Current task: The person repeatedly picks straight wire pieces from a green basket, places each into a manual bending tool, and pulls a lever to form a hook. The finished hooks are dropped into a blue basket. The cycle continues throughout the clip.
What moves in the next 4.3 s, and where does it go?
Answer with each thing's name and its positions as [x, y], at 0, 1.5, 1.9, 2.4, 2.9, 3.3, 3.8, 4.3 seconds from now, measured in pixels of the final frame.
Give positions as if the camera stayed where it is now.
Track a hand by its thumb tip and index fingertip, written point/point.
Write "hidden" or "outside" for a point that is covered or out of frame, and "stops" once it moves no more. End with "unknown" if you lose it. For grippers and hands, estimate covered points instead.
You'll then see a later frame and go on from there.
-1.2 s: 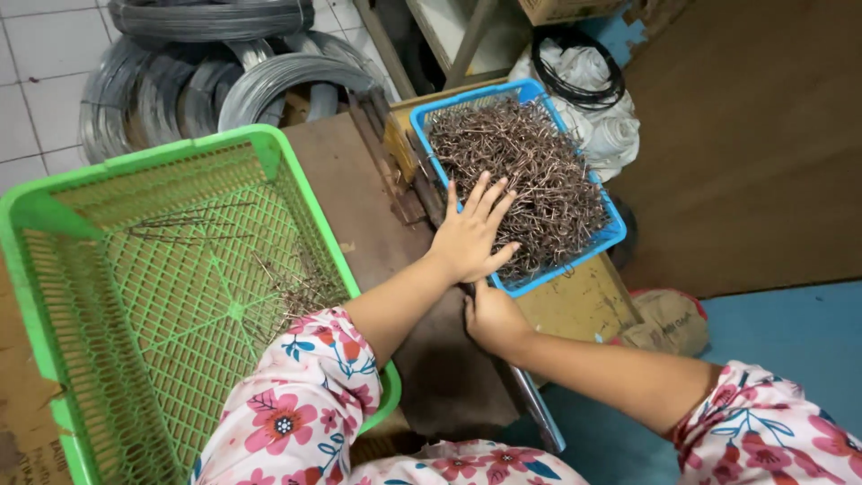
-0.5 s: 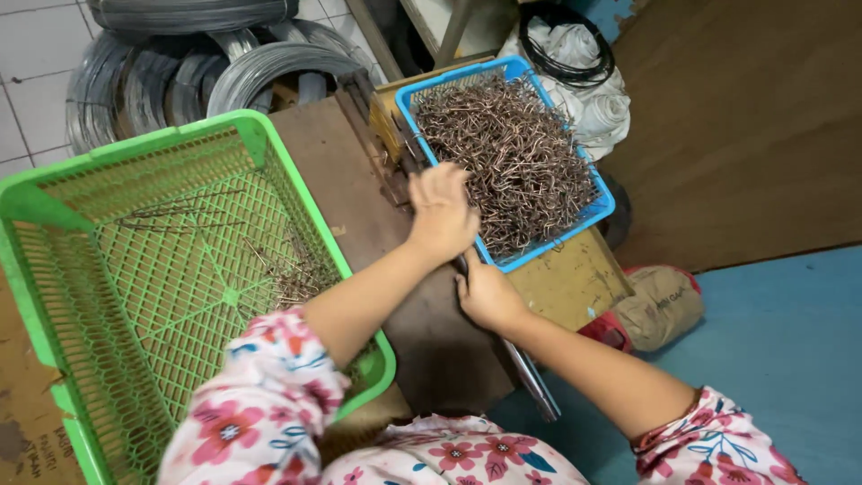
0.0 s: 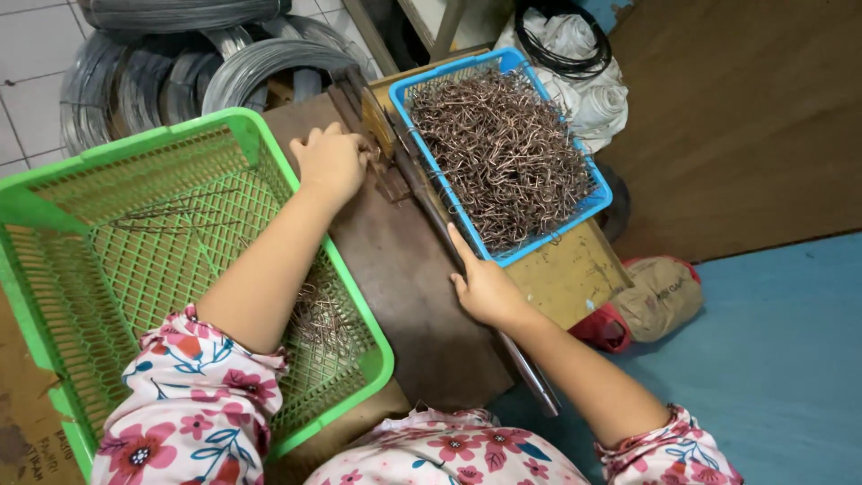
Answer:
metal bending lever: [455, 248] [456, 262] [447, 250] [450, 250] [445, 245] [446, 244] [472, 249] [482, 251]
small copper wire piece: hidden hidden hidden hidden [239, 268] [258, 266] [356, 168] [380, 160]
left hand: [364, 155]/[364, 153] [284, 268]/[238, 240] [250, 303]/[249, 268] [242, 273]/[252, 265] [259, 265]/[257, 260] [273, 267]/[268, 247] [341, 190]/[344, 186] [370, 171]/[373, 166]
right hand: [456, 282]/[452, 226] [459, 291]/[456, 238] [452, 288]/[447, 233] [453, 283]/[449, 231] [452, 284]/[447, 230] [456, 285]/[450, 232] [474, 277]/[465, 222] [480, 276]/[472, 223]

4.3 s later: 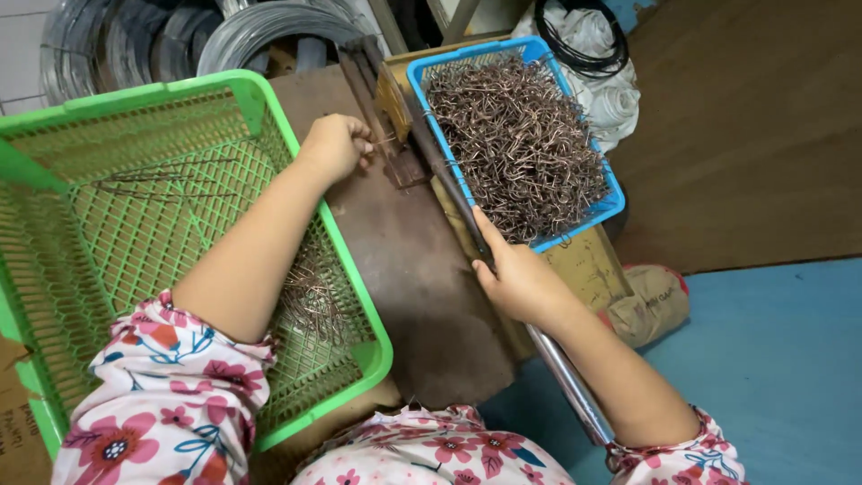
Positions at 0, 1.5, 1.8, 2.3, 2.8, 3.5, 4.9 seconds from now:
metal bending lever: [485, 245] [465, 240] [470, 244] [471, 248] [468, 246] [465, 246] [472, 241]
small copper wire piece: [382, 140] hidden [387, 143] [387, 143] [387, 143] [387, 143] [393, 230]
left hand: [371, 151]/[374, 146] [383, 124]/[369, 87] [513, 205]/[514, 168] [514, 205]/[512, 159] [510, 210]/[518, 155] [508, 215]/[518, 159] [391, 221]/[380, 221]
right hand: [480, 271]/[476, 215] [471, 277]/[477, 221] [467, 275]/[477, 241] [467, 276]/[481, 241] [467, 273]/[477, 254] [468, 271]/[477, 254] [467, 275]/[474, 215]

